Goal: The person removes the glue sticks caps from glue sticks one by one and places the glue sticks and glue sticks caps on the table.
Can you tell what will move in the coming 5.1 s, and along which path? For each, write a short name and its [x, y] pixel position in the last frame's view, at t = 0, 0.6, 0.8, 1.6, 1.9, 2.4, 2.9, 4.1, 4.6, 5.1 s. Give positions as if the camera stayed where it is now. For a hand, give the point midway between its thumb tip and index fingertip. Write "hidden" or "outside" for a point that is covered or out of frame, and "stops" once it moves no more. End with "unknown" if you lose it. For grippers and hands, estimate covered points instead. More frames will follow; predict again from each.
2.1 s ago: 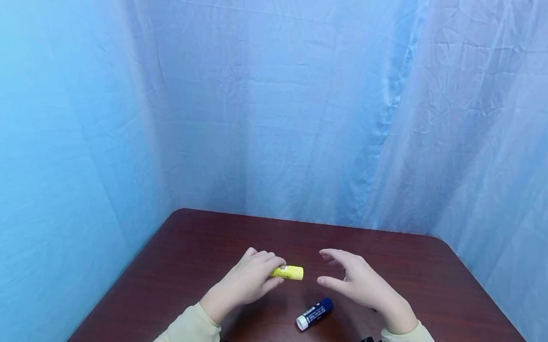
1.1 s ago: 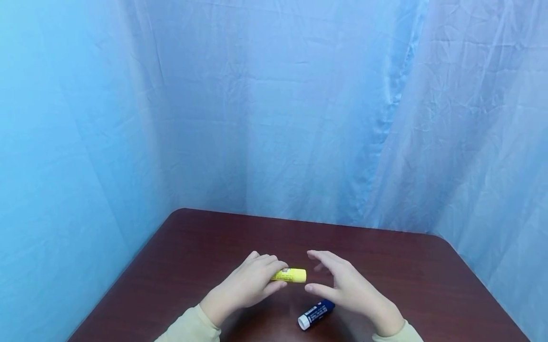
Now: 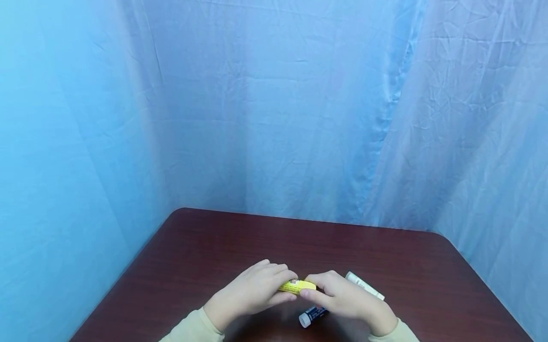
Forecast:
yellow glue stick cap: [310, 287] [308, 287] [308, 287] [307, 287] [307, 285] [307, 285] [306, 284] [308, 286] [306, 284] [349, 266]
right hand: [305, 295] [304, 296] [304, 296] [304, 297] [303, 295] [305, 294] [306, 293] [307, 296] [304, 293] [339, 274]

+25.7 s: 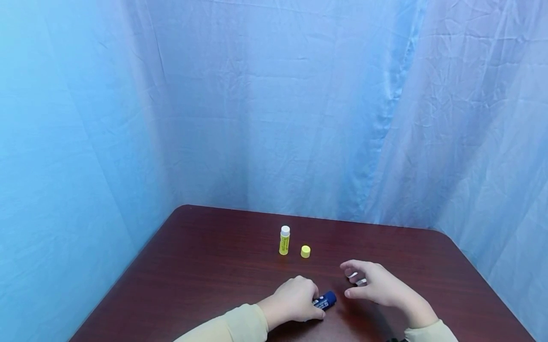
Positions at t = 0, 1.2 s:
dark blue glue stick: [319, 304] [311, 278]
left hand: [320, 312] [314, 285]

